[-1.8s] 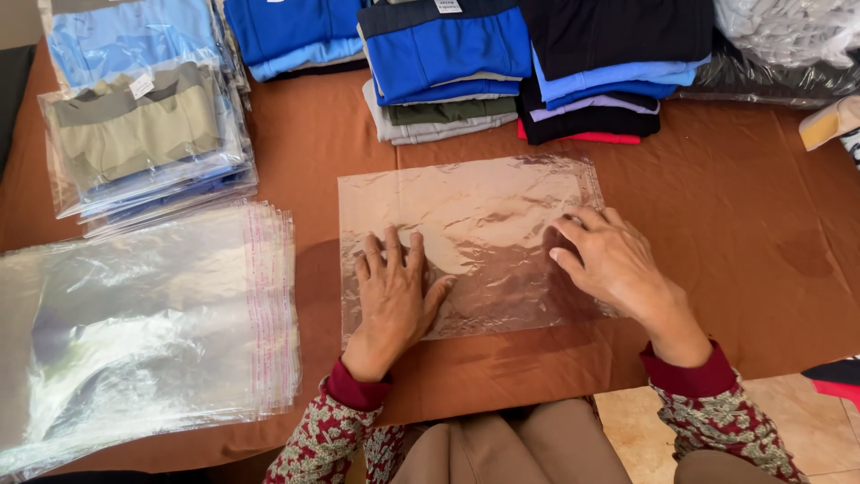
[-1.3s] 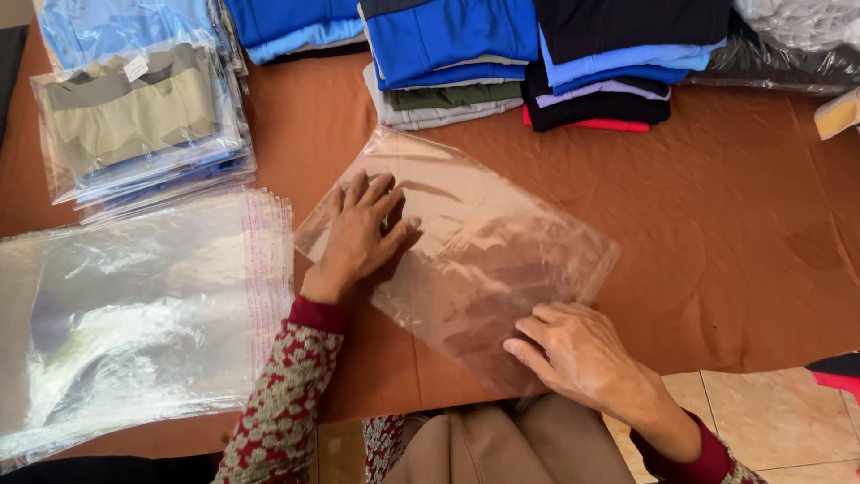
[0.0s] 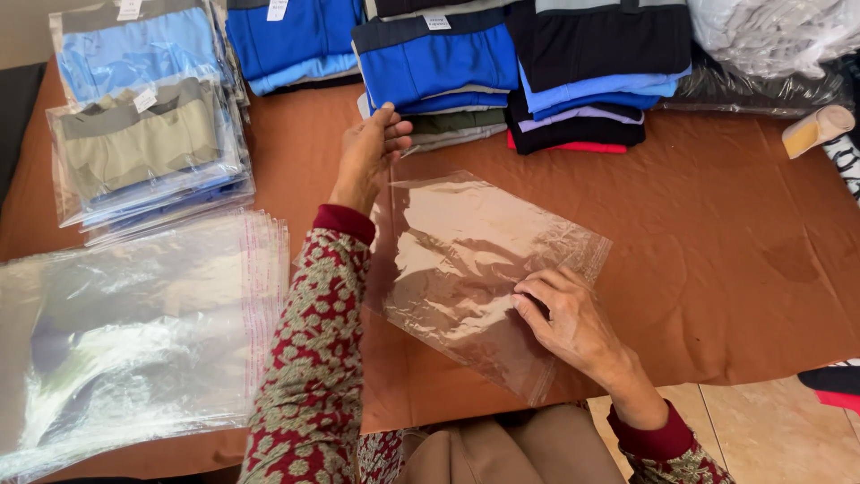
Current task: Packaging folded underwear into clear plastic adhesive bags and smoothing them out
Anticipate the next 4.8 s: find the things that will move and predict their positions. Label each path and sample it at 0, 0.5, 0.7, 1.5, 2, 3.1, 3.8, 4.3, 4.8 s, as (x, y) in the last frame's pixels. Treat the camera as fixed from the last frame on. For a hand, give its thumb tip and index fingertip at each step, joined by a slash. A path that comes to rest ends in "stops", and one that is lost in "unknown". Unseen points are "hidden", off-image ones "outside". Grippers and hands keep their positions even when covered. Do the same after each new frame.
folded royal blue underwear with gray waistband: (293, 30) (293, 30) (293, 30) outside (256, 62) (447, 287) (447, 287) (442, 290) (460, 288)
left hand: (388, 104)/(394, 117) (331, 78)/(348, 91) (301, 68)/(315, 75) (286, 26)/(295, 42) (252, 54)/(255, 74) (408, 315)/(411, 308) (404, 303)/(411, 313) (466, 309)/(466, 318) (462, 294)/(468, 319)
right hand: (515, 297)/(515, 296) (508, 308)/(508, 295) (508, 304)/(505, 293) (468, 267)/(465, 260) (466, 270)/(459, 263) (527, 268)/(528, 255) (522, 257)/(523, 248) (479, 302)/(467, 290) (495, 297)/(492, 278)

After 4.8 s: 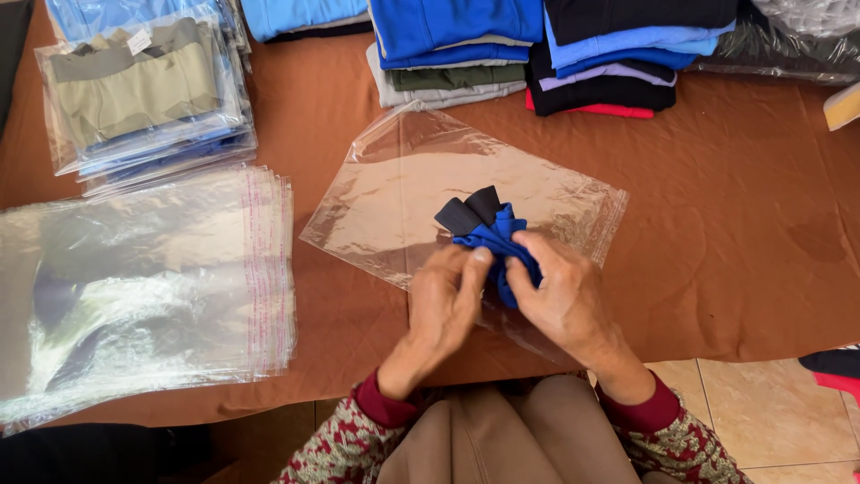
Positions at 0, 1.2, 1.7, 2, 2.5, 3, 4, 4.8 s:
clear plastic adhesive bag: (457, 222) (460, 213) (422, 214) (412, 212) (410, 211) (416, 211) (503, 157) (493, 241)
folded royal blue underwear with gray waistband: (492, 242) (537, 256) (605, 238) (606, 234) (611, 237) (621, 234) (618, 218) (759, 259)
left hand: (482, 254)/(486, 281) (387, 71)/(391, 69) (445, 175)/(427, 151) (491, 295)/(465, 282) (473, 282)/(471, 277) (464, 193)/(468, 171) (469, 82)/(462, 84) (438, 294)/(454, 276)
right hand: (513, 260)/(511, 240) (574, 265)/(565, 241) (647, 253)/(647, 230) (647, 250)/(646, 227) (654, 255)/(654, 230) (662, 248)/(664, 225) (668, 227)/(663, 192) (822, 310)/(824, 247)

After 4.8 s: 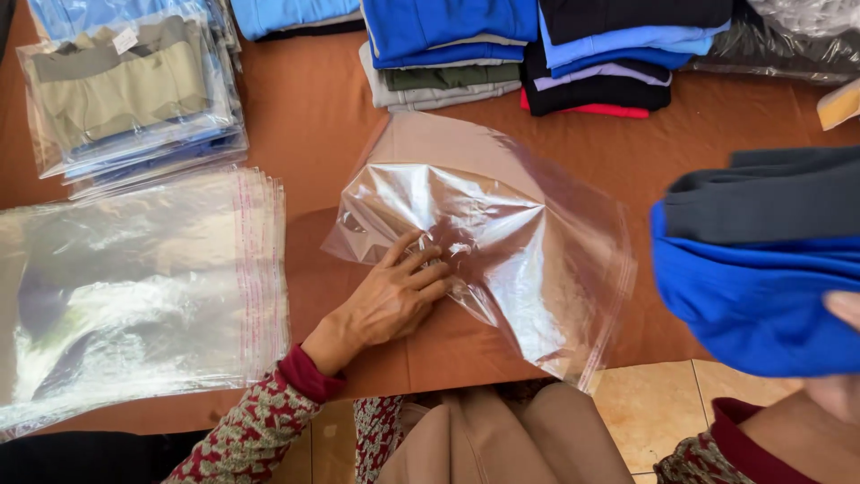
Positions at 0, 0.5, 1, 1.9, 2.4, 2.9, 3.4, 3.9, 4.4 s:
clear plastic adhesive bag: (490, 242) (476, 222) (455, 247) (444, 253) (448, 209) (448, 200) (451, 190) (463, 180) (474, 181)
folded royal blue underwear with gray waistband: (759, 262) (590, 252) (595, 253) (594, 260) (624, 247) (647, 241) (609, 256) (587, 251) (597, 228)
left hand: (435, 296)/(452, 277) (430, 256)/(411, 196) (399, 289)/(395, 212) (364, 140)/(367, 136) (440, 127)/(425, 97) (534, 277)/(513, 269) (511, 256)/(511, 250) (530, 210)/(531, 207) (557, 210)/(554, 209)
right hand: (823, 316)/(824, 250) (628, 259)/(626, 231) (638, 262)/(637, 238) (636, 266)/(635, 241) (670, 261)/(672, 236) (697, 256)/(702, 230) (653, 272)/(656, 242) (621, 265)/(616, 246) (624, 237)/(622, 218)

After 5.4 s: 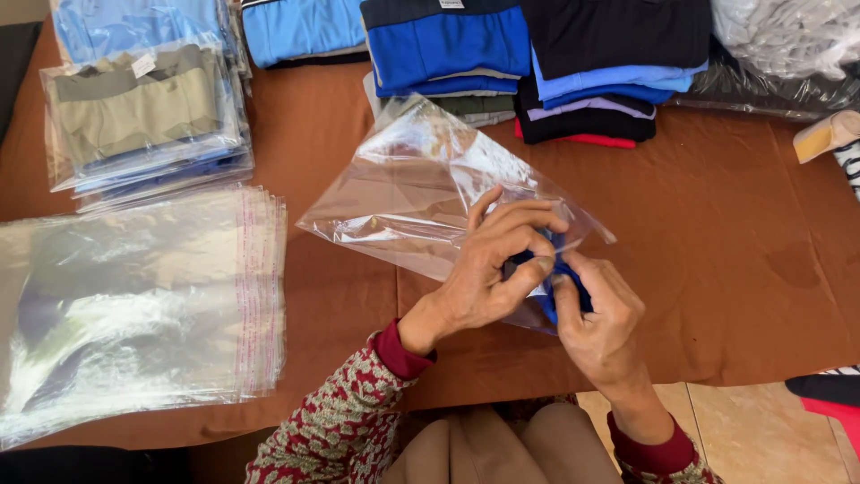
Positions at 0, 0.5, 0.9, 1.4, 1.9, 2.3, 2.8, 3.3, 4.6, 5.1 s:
clear plastic adhesive bag: (450, 208) (486, 190) (478, 219) (466, 225) (468, 234) (468, 241) (464, 228) (466, 236) (470, 240) (465, 243)
folded royal blue underwear with gray waistband: (551, 269) (535, 230) (497, 225) (487, 221) (485, 232) (482, 236) (481, 224) (479, 239) (480, 247) (478, 251)
left hand: (551, 259)/(547, 267) (582, 297)/(580, 304) (555, 296)/(552, 305) (513, 309)/(507, 255) (420, 248)/(389, 202) (425, 254)/(395, 209) (469, 295)/(437, 228) (486, 338)/(464, 268) (413, 110)/(405, 111) (416, 201)/(395, 189)
right hand: (563, 272)/(556, 256) (557, 271)/(559, 235) (526, 270)/(534, 218) (526, 252)/(530, 207) (472, 315)/(457, 273) (442, 318)/(428, 274) (444, 290)/(431, 247) (517, 330)/(504, 274) (586, 223)/(584, 223) (572, 229)/(578, 225)

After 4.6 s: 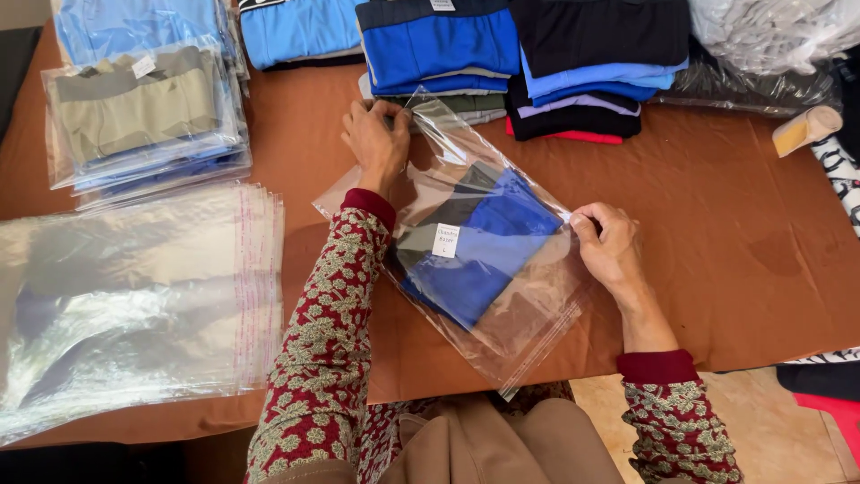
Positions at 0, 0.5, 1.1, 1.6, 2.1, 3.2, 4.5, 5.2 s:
clear plastic adhesive bag: (464, 239) (458, 242) (477, 254) (483, 253) (509, 245) (467, 257) (480, 161) (474, 285)
folded royal blue underwear with gray waistband: (473, 245) (471, 248) (480, 264) (485, 262) (505, 252) (466, 265) (459, 196) (462, 207)
left hand: (407, 114)/(400, 115) (411, 199)/(390, 187) (407, 248)/(396, 230) (401, 266)/(399, 259) (452, 228)/(454, 221) (401, 289)/(395, 287) (383, 146)/(381, 121) (384, 288)/(378, 285)
right hand: (575, 220)/(573, 220) (562, 226)/(568, 221) (574, 291)/(583, 301) (573, 256)/(570, 254) (573, 261)/(565, 259) (550, 267)/(542, 265) (611, 163)/(592, 149) (594, 278)/(593, 261)

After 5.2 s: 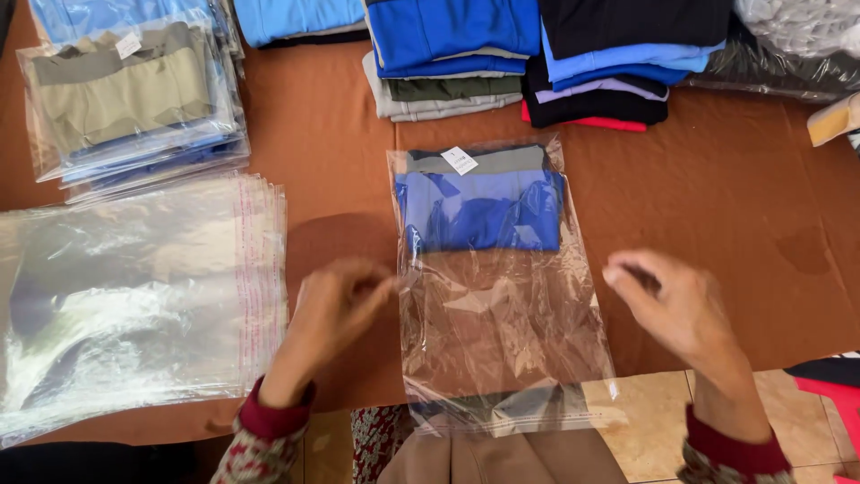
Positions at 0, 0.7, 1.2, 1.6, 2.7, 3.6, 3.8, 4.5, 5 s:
left hand: (397, 288)/(389, 284) (500, 236)/(462, 185) (504, 215)/(466, 165) (504, 218)/(465, 170) (491, 221)/(450, 170) (497, 219)/(455, 161) stops
right hand: (616, 277)/(614, 258) (496, 232)/(502, 185) (493, 200)/(496, 155) (480, 205)/(488, 163) (489, 214)/(498, 166) (472, 206)/(483, 156) (469, 211)/(480, 162) (467, 210)/(476, 162) (492, 195)/(505, 153)

